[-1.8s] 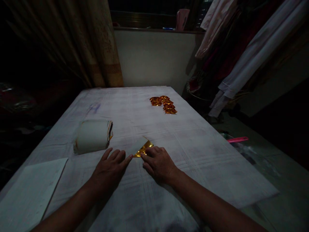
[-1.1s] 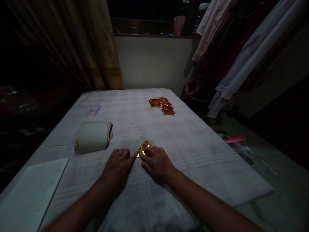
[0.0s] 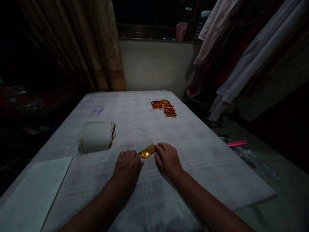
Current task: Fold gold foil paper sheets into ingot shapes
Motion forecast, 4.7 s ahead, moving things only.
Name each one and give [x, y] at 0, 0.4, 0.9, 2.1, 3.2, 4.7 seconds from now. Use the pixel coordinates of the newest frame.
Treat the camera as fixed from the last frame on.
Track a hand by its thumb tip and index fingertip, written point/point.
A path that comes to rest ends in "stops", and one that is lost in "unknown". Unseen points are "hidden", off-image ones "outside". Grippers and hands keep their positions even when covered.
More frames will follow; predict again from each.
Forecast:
gold foil paper sheet: [147, 150] [149, 149] [146, 150] [143, 158] stops
left hand: [139, 160]/[138, 162] [143, 159]/[140, 157] [138, 155]/[140, 155] [141, 157]/[136, 157] stops
right hand: [156, 155]/[152, 148] [158, 155]/[154, 143] [155, 155]/[149, 148] [148, 162]/[147, 161] [151, 157]/[150, 158] [149, 156]/[151, 158]

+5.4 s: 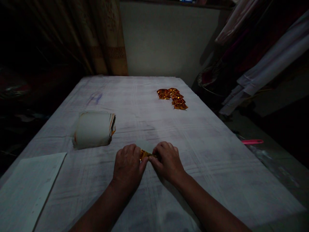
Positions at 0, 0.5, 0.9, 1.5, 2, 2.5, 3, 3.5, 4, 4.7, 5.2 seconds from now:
left hand: [144, 156]/[141, 156] [144, 156]/[140, 155] [144, 155]/[140, 156] [144, 155]/[139, 154] [139, 161]/[143, 156] [139, 159]/[141, 160] [141, 153]/[140, 155] [140, 149]/[138, 151] [142, 159]/[147, 155] [143, 164]/[148, 155] [145, 169]/[148, 153]
right hand: [151, 156]/[154, 156] [158, 154]/[154, 154] [147, 169]/[145, 152] [151, 177]/[148, 157] [153, 167]/[152, 157] [153, 163]/[151, 158] [154, 152]/[153, 153] [156, 148]/[155, 149] [156, 148]/[154, 150] [154, 165]/[152, 147] unknown

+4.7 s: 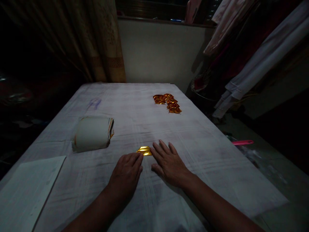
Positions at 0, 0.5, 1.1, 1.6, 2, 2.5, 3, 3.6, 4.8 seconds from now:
gold foil paper sheet: [144, 151] [145, 151] [142, 152] [144, 153] [144, 156] [143, 158] [144, 153] stops
left hand: [140, 165]/[145, 156] [142, 170]/[145, 154] [138, 170]/[141, 155] [134, 163]/[139, 155] [137, 157]/[138, 150] [137, 165]/[143, 162] [138, 160]/[144, 152] [145, 171]/[149, 167] [140, 172]/[148, 165]

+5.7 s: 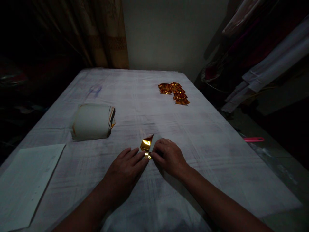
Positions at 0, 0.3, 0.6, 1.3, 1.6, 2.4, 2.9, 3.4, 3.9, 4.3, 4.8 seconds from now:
left hand: [140, 166]/[150, 159] [140, 167]/[150, 160] [141, 167]/[150, 160] [142, 166]/[150, 161] [142, 166]/[151, 160] [139, 160]/[143, 157] [144, 160]/[147, 157] [144, 160]/[146, 160] [148, 161]/[147, 162] [147, 159]/[150, 156] [146, 159]/[153, 152]
right hand: [152, 153]/[155, 155] [152, 153]/[156, 155] [151, 153]/[155, 154] [159, 148]/[160, 146] [151, 153]/[157, 148] [167, 147]/[162, 139] [164, 152]/[157, 144] [152, 157]/[151, 156] [155, 152]/[152, 152] [153, 152]/[152, 152] [158, 149]/[156, 150]

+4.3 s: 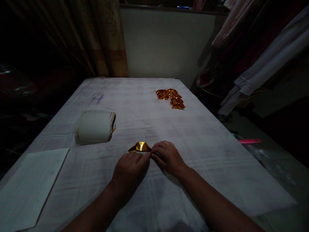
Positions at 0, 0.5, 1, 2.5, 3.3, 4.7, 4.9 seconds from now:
left hand: [146, 161]/[148, 158] [145, 161]/[151, 154] [145, 161]/[150, 155] [146, 162]/[149, 159] [146, 163]/[149, 159] [143, 169]/[146, 166] [135, 160]/[136, 157]

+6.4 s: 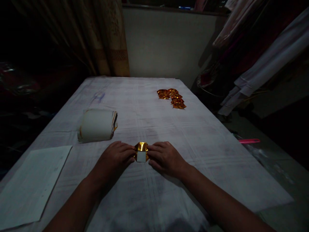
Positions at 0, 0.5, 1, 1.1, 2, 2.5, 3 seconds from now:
left hand: [135, 157]/[137, 154] [132, 156]/[137, 155] [133, 154]/[134, 156] [133, 153]/[133, 155] [134, 148]/[131, 152] [133, 147]/[129, 152] [134, 149]/[140, 145]
right hand: [149, 160]/[146, 156] [148, 155]/[148, 155] [148, 153]/[147, 153] [148, 153]/[147, 153] [150, 146]/[152, 149] [152, 145]/[152, 145] [144, 153]/[142, 141]

